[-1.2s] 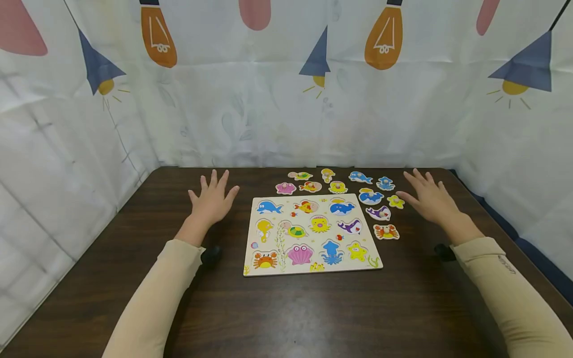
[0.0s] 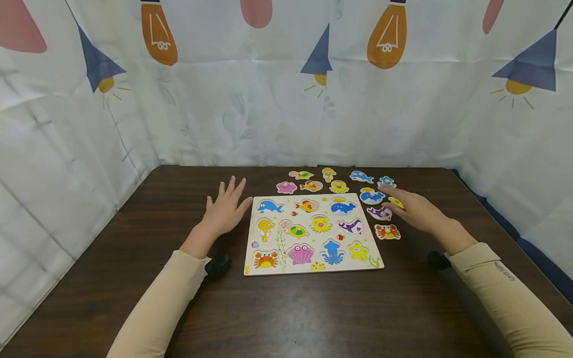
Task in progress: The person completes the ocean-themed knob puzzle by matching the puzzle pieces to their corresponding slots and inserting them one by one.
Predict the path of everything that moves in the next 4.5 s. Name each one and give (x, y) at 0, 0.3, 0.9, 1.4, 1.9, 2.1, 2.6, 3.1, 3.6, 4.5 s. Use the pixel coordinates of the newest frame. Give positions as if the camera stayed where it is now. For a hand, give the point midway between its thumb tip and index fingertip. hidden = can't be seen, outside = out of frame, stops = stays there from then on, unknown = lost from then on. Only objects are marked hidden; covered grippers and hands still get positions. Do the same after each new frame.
purple dolphin puzzle piece: (381, 213) (381, 213) (381, 213) (381, 213) (379, 214) (379, 214) (378, 213) (376, 212) (375, 211) (358, 221)
right hand: (376, 199) (374, 202) (372, 209) (372, 214) (374, 215) (374, 216) (374, 216) (373, 214) (371, 214) (355, 225)

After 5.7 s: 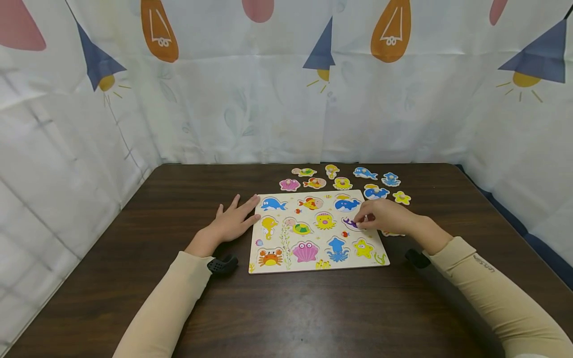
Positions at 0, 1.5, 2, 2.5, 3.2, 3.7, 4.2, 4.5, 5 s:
orange crab puzzle piece: (393, 228) (393, 228) (393, 228) (393, 228) (394, 227) (385, 221) (371, 221) (360, 220) (340, 226)
right hand: (350, 229) (366, 218) (381, 228) (384, 233) (385, 231) (375, 225) (361, 225) (350, 224) (330, 230)

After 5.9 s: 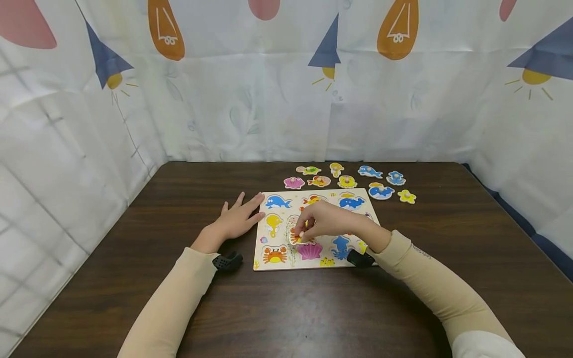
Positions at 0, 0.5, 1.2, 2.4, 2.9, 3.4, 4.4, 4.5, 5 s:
orange crab puzzle piece: (302, 236) (286, 244) (278, 253) stops
right hand: (289, 242) (273, 250) (264, 260) (259, 261) (260, 260) (268, 251) (349, 191) (356, 187) (374, 185)

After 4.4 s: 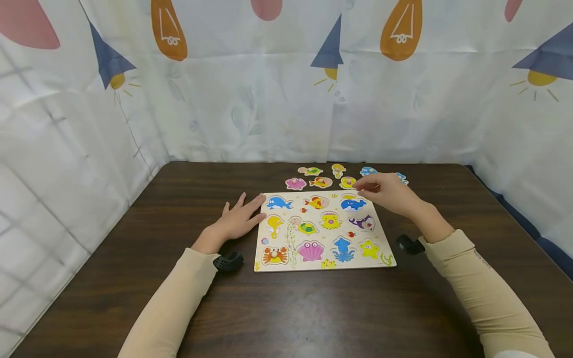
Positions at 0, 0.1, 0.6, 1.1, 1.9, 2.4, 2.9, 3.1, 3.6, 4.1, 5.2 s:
blue whale puzzle piece with yellow spout: (383, 193) (383, 193) (383, 193) (382, 194) (382, 193) (382, 191) (382, 191) (380, 192) (368, 196) (356, 201) (353, 204)
right hand: (351, 192) (358, 188) (376, 186) (378, 191) (375, 193) (376, 191) (377, 190) (373, 191) (360, 195) (349, 199) (344, 202)

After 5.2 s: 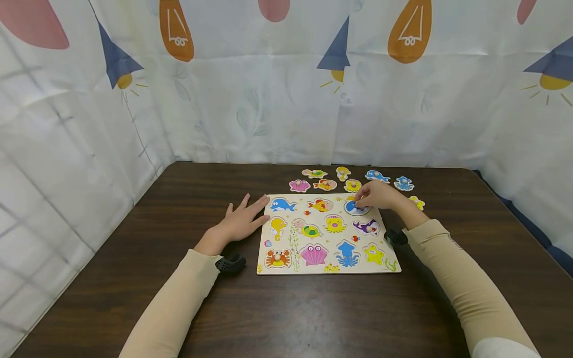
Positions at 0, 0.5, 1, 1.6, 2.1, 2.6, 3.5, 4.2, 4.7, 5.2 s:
yellow starfish puzzle piece: (416, 203) (416, 203) (416, 203) (416, 203) (416, 203) (416, 203) (416, 204) (415, 203) (411, 202) (402, 203)
right hand: (349, 205) (349, 206) (349, 206) (348, 206) (357, 198) (387, 192) (410, 204) (408, 205) (404, 204) (394, 205)

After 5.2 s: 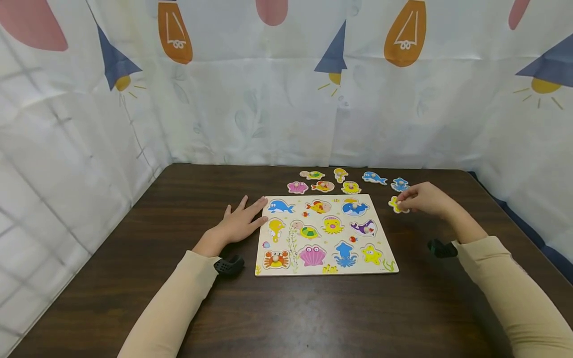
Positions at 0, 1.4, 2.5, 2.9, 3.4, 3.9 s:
yellow starfish puzzle piece: (398, 204) (373, 240) (372, 254) stops
right hand: (391, 206) (367, 245) (363, 258) stops

